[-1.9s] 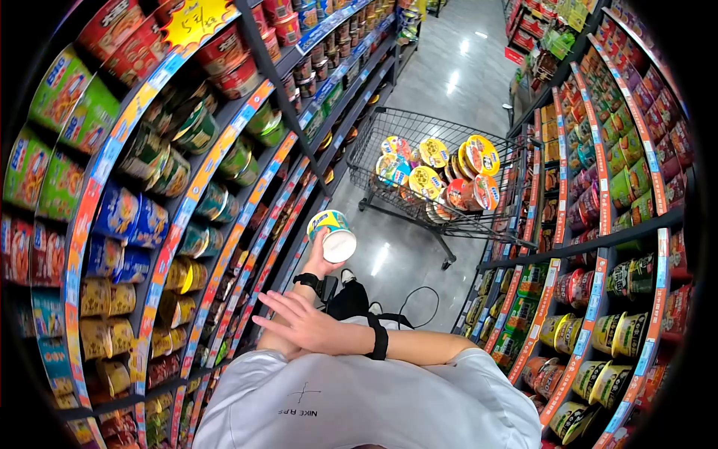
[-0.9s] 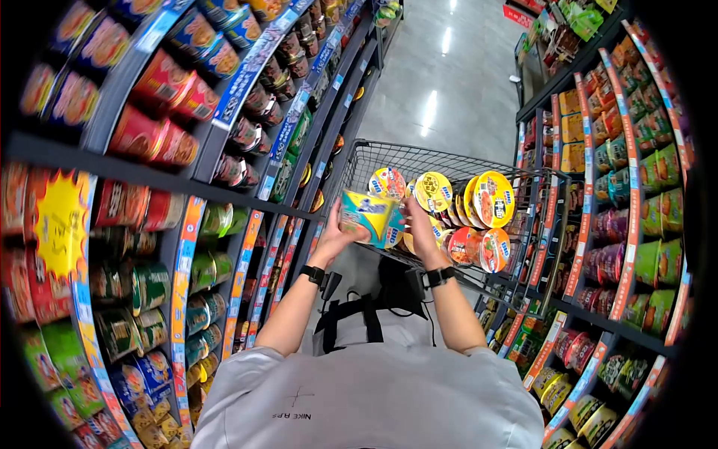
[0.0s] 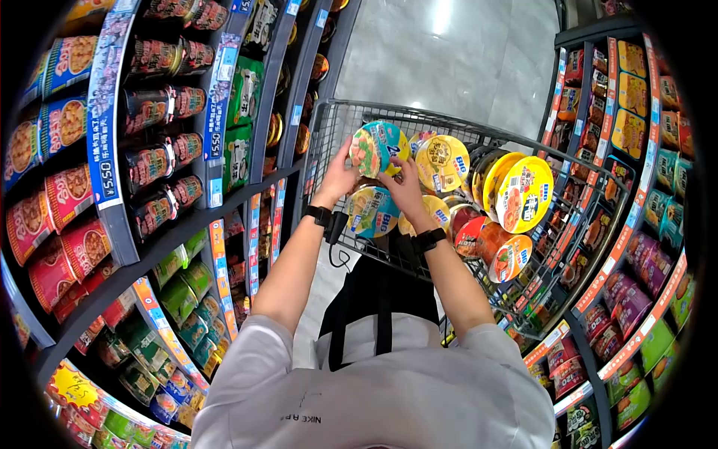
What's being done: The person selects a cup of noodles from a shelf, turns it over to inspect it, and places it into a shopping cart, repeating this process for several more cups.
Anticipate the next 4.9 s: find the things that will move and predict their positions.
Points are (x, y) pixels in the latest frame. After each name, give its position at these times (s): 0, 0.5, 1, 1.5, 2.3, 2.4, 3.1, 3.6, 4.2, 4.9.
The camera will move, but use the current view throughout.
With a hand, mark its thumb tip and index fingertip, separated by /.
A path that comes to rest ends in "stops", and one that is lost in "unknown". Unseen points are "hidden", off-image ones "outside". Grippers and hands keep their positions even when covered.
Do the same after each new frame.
dark red BIG noodle cup: outside outside outside outside outside outside outside (229, 448) (246, 436) (248, 432)
left hand: (360, 167)/(352, 136) (347, 212)/(348, 189) (299, 336)/(292, 320) (247, 416)/(237, 411) outside outside outside outside/(234, 447) (255, 438)/(245, 431) (252, 438)/(245, 431)
right hand: (382, 173)/(393, 157) (373, 199)/(384, 178) (302, 317)/(302, 298) (258, 423)/(253, 415) outside outside outside outside (251, 446)/(236, 436) (248, 436)/(239, 424)

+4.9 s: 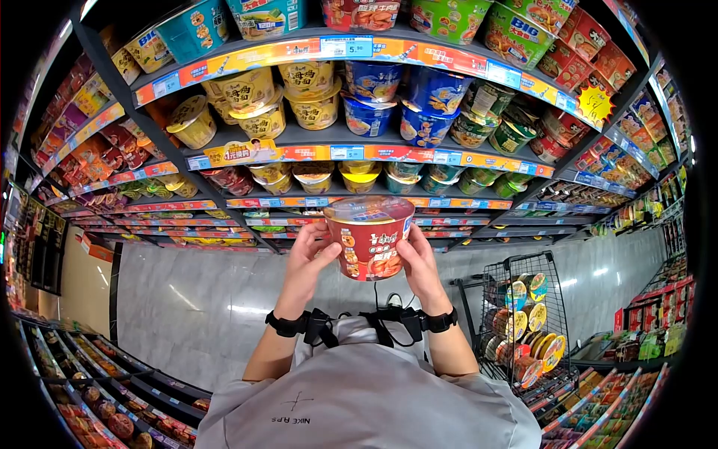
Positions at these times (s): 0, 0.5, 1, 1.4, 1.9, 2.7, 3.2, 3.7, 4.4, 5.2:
dark red BIG noodle cup: (369, 237) (385, 235) (409, 225) (390, 208) (394, 215) (396, 223) (405, 221) (394, 212) (387, 248) (533, 302)
left hand: (337, 244)/(330, 223) (362, 242)/(361, 218) (378, 239)/(373, 211) (362, 220)/(362, 205) (368, 230)/(364, 211) (372, 230)/(369, 216) (379, 231)/(370, 207) (372, 251)/(349, 199) (345, 240)/(354, 234) (536, 284)/(535, 269)
right hand: (397, 240)/(395, 219) (425, 228)/(421, 212) (449, 221)/(426, 197) (423, 210)/(423, 195) (435, 219)/(433, 200) (439, 215)/(425, 212) (441, 207)/(420, 203) (434, 217)/(432, 209) (424, 274)/(424, 242) (555, 309)/(537, 299)

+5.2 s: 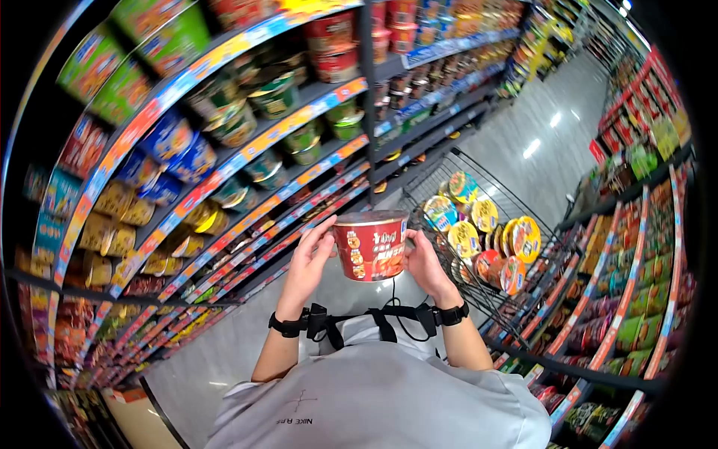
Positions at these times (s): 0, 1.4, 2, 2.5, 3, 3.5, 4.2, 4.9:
dark red BIG noodle cup: (371, 245) (479, 231) stops
left hand: (332, 235)/(333, 215) (473, 218)/(471, 216) (473, 226)/(468, 223) (459, 225)/(453, 223) (389, 218)/(385, 216) (251, 199)/(250, 191) (107, 125)/(96, 112) (69, 97)/(65, 97)
right hand: (421, 229)/(395, 230) (492, 238)/(492, 240) (490, 242)/(488, 244) (490, 234)/(491, 247) (428, 207)/(423, 226) (296, 187)/(298, 202) (124, 89)/(131, 56) (87, 87)/(109, 36)

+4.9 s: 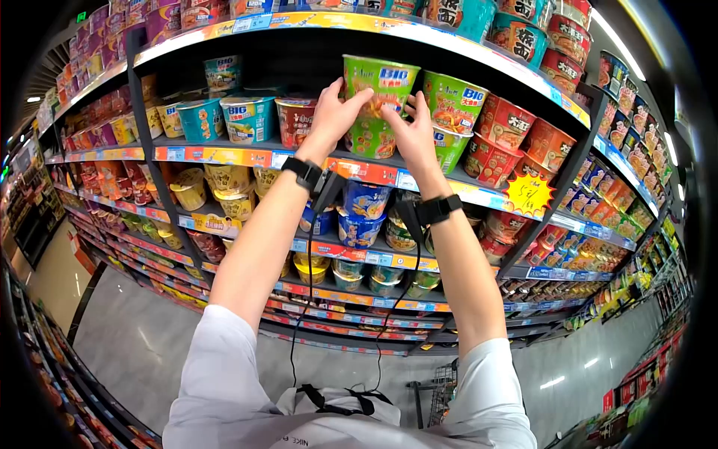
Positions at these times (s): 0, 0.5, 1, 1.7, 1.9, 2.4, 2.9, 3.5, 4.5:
green BIG noodle cup: (378, 88) (383, 173) (343, 276) (344, 317) (333, 311) (344, 317) (341, 319) (337, 315) (338, 328)
left hand: (368, 91)/(351, 78) (329, 201)/(322, 157) (304, 273)/(325, 268) (315, 329)/(327, 308) (312, 316)/(322, 302) (312, 325)/(320, 306) (304, 313)/(309, 299) (302, 307)/(310, 298) (301, 314)/(307, 301)
right hand: (385, 106)/(420, 89) (355, 232)/(422, 180) (348, 306)/(378, 273) (383, 316)/(360, 305) (367, 319)/(367, 303) (382, 319)/(358, 307) (368, 320)/(367, 309) (372, 317)/(365, 308) (368, 320)/(353, 313)

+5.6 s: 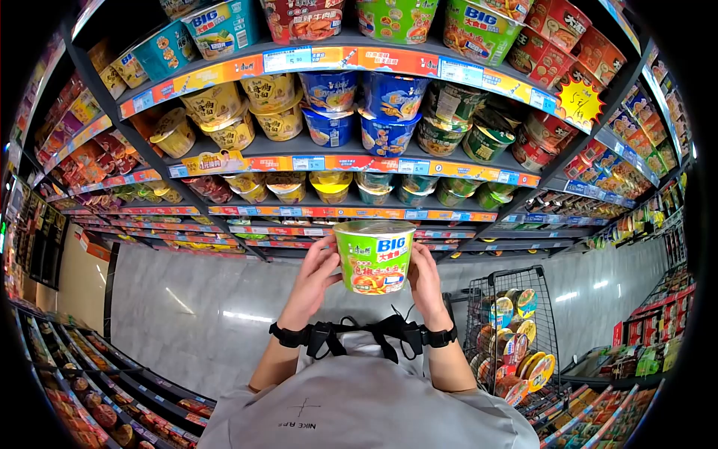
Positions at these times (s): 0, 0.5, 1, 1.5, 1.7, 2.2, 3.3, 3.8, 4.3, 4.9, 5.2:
green BIG noodle cup: (374, 257) (377, 245) (370, 244) (369, 241) (380, 243) (448, 263) (547, 334) (546, 339) stops
left hand: (333, 253)/(336, 234) (338, 266)/(334, 242) (325, 255)/(325, 235) (335, 268)/(334, 232) (338, 267)/(344, 233) (410, 270)/(421, 235) (560, 329)/(552, 319) (554, 333)/(549, 323) (543, 336)/(541, 327) (526, 277)/(523, 266) (550, 171)/(544, 145)
right hand: (415, 247)/(406, 241) (416, 261)/(414, 239) (409, 271)/(411, 234) (401, 278)/(405, 243) (413, 264)/(411, 246) (475, 297)/(490, 260) (546, 346)/(546, 346) (547, 347)/(544, 348) (541, 344)/(542, 346) (520, 289)/(519, 277) (552, 204)/(549, 183)

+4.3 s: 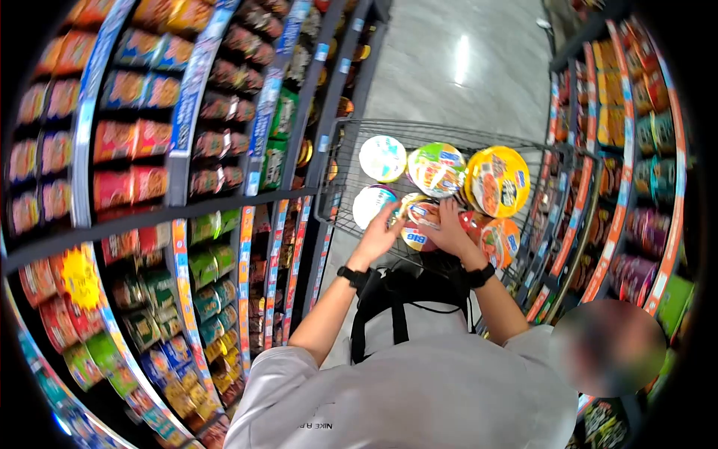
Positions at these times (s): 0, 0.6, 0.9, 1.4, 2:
green BIG noodle cup: hidden (84, 365) (84, 365) (84, 365) (97, 400)
left hand: (404, 220)/(398, 202) (261, 302)/(256, 287) (152, 381)/(141, 371) (105, 400)/(100, 397) (114, 420)/(108, 413)
right hand: (417, 227)/(440, 197) (281, 298)/(282, 267) (167, 353)/(156, 333) (103, 382)/(82, 365) (116, 412)/(92, 408)

